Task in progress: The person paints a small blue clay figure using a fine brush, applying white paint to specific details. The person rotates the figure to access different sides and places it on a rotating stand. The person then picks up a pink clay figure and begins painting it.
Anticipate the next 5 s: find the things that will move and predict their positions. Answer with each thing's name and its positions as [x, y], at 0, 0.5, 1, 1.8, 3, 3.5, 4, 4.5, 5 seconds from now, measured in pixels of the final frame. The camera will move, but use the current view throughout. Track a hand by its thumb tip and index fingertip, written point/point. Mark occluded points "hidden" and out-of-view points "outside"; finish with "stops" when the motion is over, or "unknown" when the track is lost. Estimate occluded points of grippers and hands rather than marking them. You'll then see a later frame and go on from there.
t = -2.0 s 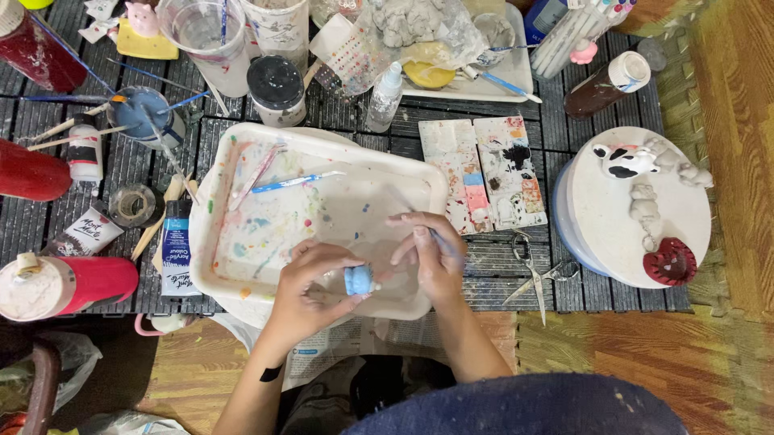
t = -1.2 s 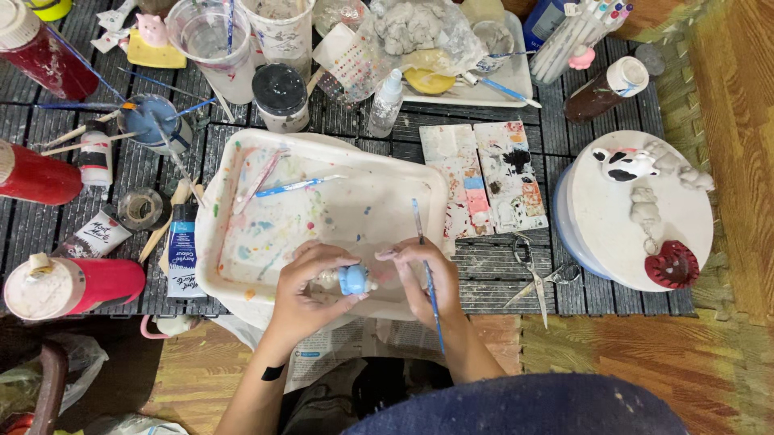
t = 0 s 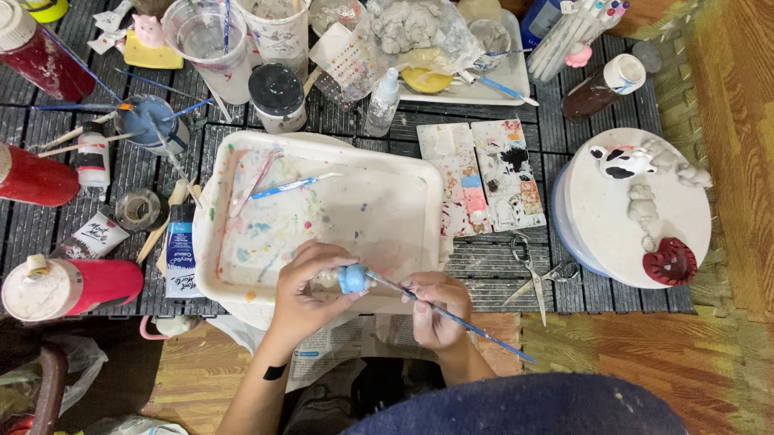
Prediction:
fine blue-handled paintbrush: [447, 314] [454, 323] [446, 328] [453, 326] [416, 207] [411, 204] [408, 202] [409, 202] [424, 220]
right hand: [416, 301]/[425, 291] [418, 304]/[428, 293] [411, 308]/[419, 298] [420, 309]/[428, 300] [391, 231]/[384, 247] [396, 223]/[385, 239] [395, 220]/[386, 238] [394, 225]/[385, 242] [411, 231]/[404, 224]

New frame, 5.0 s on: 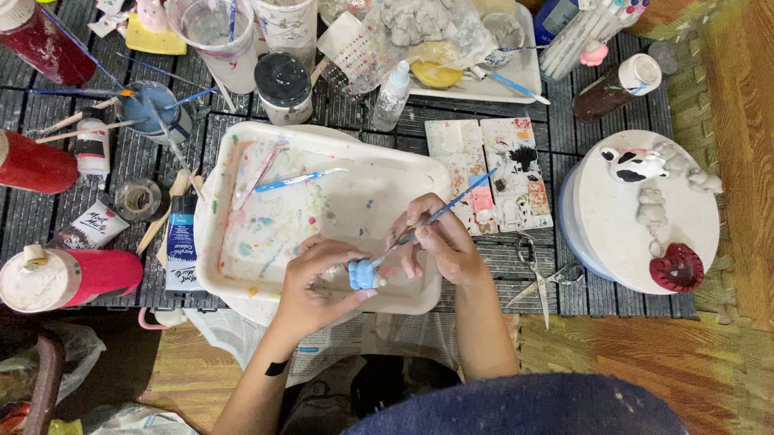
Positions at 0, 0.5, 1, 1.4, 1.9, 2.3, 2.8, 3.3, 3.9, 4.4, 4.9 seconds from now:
fine blue-handled paintbrush: [433, 217] [431, 219] [429, 219] [429, 217] [435, 212] [426, 204] [412, 201] [411, 198] [435, 201] [413, 261] [456, 253]
right hand: [420, 228]/[413, 220] [420, 232]/[410, 227] [420, 230]/[408, 226] [418, 228]/[409, 223] [422, 225]/[416, 228] [408, 222]/[405, 226] [398, 217]/[393, 222] [399, 210]/[393, 216] [439, 189]/[427, 195] [380, 276]/[390, 265] [410, 262]/[433, 257]

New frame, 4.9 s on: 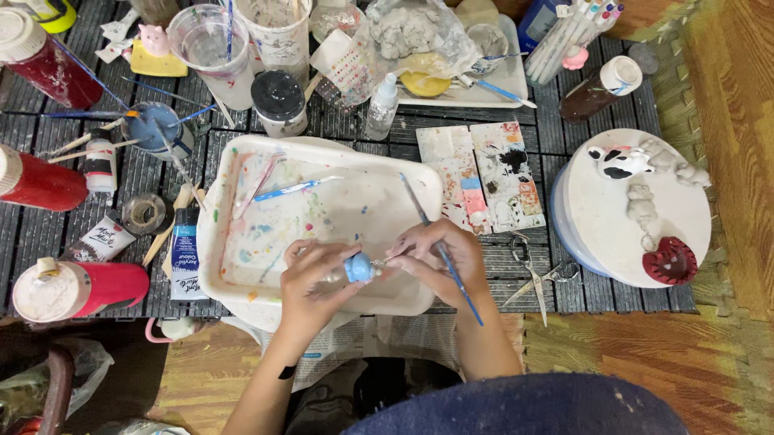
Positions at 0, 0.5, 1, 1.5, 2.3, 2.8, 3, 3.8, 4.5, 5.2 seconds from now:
small blue clay figure: [359, 268] [414, 236] [501, 133] [561, 62] [561, 40] [558, 73] [526, 118] [444, 139] [410, 169] [418, 166]
fine blue-handled paintbrush: [441, 249] [489, 258] [609, 151] [685, 113] [612, 179] [600, 169] [575, 158] [482, 197] [474, 186] [479, 199]
left hand: [364, 282]/[356, 250] [373, 269]/[361, 230] [556, 125]/[561, 105] [579, 39]/[578, 35] [573, 21]/[571, 13] [567, 47]/[570, 46] [538, 93]/[545, 88] [411, 191]/[413, 174] [426, 125]/[431, 113] [402, 180]/[444, 137]
right hand: [399, 260]/[420, 254] [434, 227]/[457, 227] [567, 114]/[598, 117] [659, 100]/[674, 100] [600, 156]/[597, 152] [577, 154]/[593, 155] [546, 139]/[572, 151] [451, 162]/[475, 180] [432, 176]/[461, 179] [436, 183]/[466, 189]

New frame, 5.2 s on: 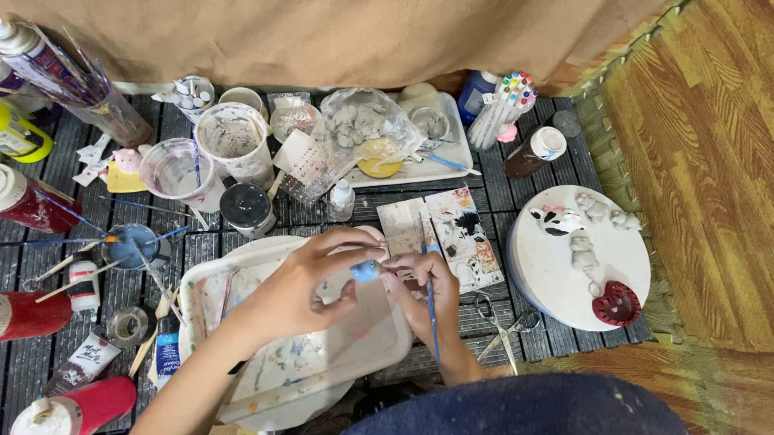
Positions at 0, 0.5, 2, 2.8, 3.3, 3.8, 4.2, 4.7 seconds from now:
small blue clay figure: [365, 271] [391, 250] [439, 220] [407, 233] [395, 235] [384, 238] stops
fine blue-handled paintbrush: [429, 288] [431, 300] [461, 276] [438, 286] [431, 292] [476, 259] [465, 264] [460, 268]
left hand: [349, 293]/[380, 254] [370, 294]/[356, 297] [429, 259]/[417, 200] [406, 265]/[387, 210] [392, 269]/[368, 210] [386, 268]/[356, 211] stops
right hand: [389, 276]/[416, 279] [393, 271]/[421, 295] [432, 244]/[453, 266] [408, 259]/[429, 277] [397, 266]/[423, 278] [456, 255]/[446, 256] [443, 260]/[435, 253] [438, 263]/[429, 256]

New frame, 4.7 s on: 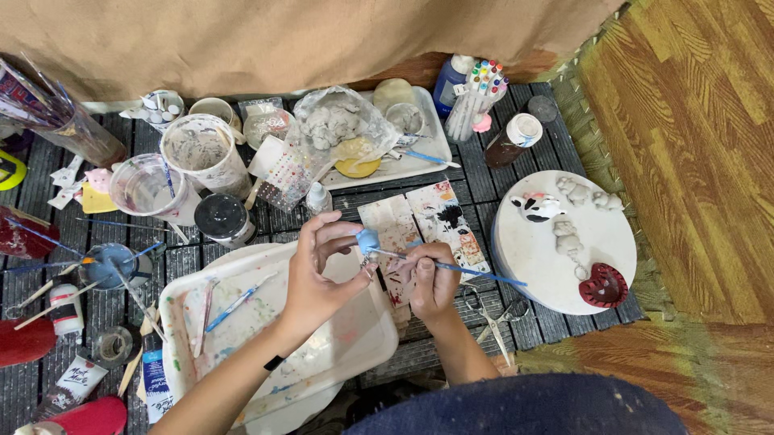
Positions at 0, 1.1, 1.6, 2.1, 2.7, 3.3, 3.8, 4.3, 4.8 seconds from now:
small blue clay figure: [368, 242] [363, 239] [355, 233] [356, 234] [359, 237] [360, 237] [366, 241] [367, 253] [363, 257]
fine blue-handled paintbrush: [447, 266] [401, 269] [406, 289] [448, 247] [449, 247] [453, 278] [461, 268] [411, 263] [458, 284]
left hand: [371, 272]/[337, 214] [364, 267]/[347, 229] [366, 263]/[335, 222] [364, 269]/[338, 221] [366, 270]/[339, 225] [368, 270]/[340, 218] [363, 271]/[336, 214] [354, 275]/[342, 227] [362, 286]/[339, 241]
right hand: [425, 262]/[416, 256] [363, 269]/[382, 259] [378, 272]/[387, 260] [422, 246]/[423, 241] [429, 247]/[422, 240] [429, 272]/[425, 262] [440, 266]/[435, 256] [368, 277]/[395, 246] [435, 272]/[426, 267]

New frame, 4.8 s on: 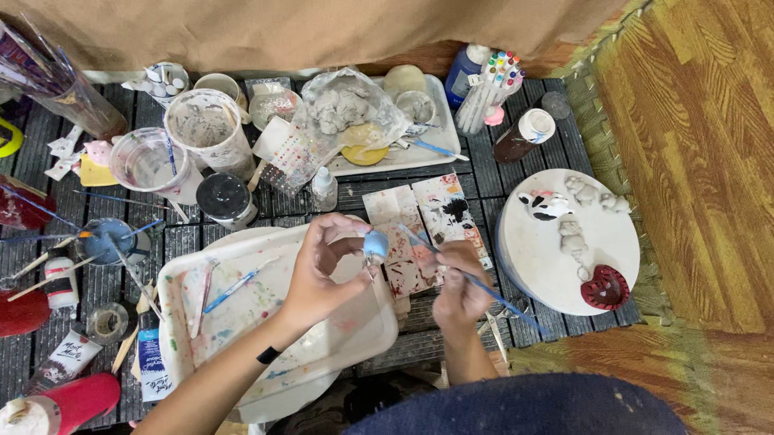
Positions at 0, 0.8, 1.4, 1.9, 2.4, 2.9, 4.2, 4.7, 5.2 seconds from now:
small blue clay figure: [375, 245] [373, 242] [383, 245] [381, 252] [384, 251] [386, 252] [366, 243] [357, 243] [359, 244]
fine blue-handled paintbrush: [469, 278] [449, 275] [430, 261] [432, 268] [433, 262] [437, 266] [443, 279] [447, 241] [457, 241]
left hand: [372, 274]/[352, 228] [372, 272]/[348, 229] [350, 248]/[355, 231] [358, 246]/[367, 232] [361, 249]/[373, 233] [362, 249]/[373, 233] [344, 244]/[355, 230] [332, 243]/[346, 231] [335, 245]/[347, 232]
right hand: [447, 265]/[438, 259] [422, 268]/[427, 263] [393, 259]/[413, 257] [395, 266]/[413, 260] [398, 266]/[415, 256] [403, 263]/[416, 259] [436, 275]/[430, 266] [435, 239]/[436, 235] [443, 240]/[444, 235]

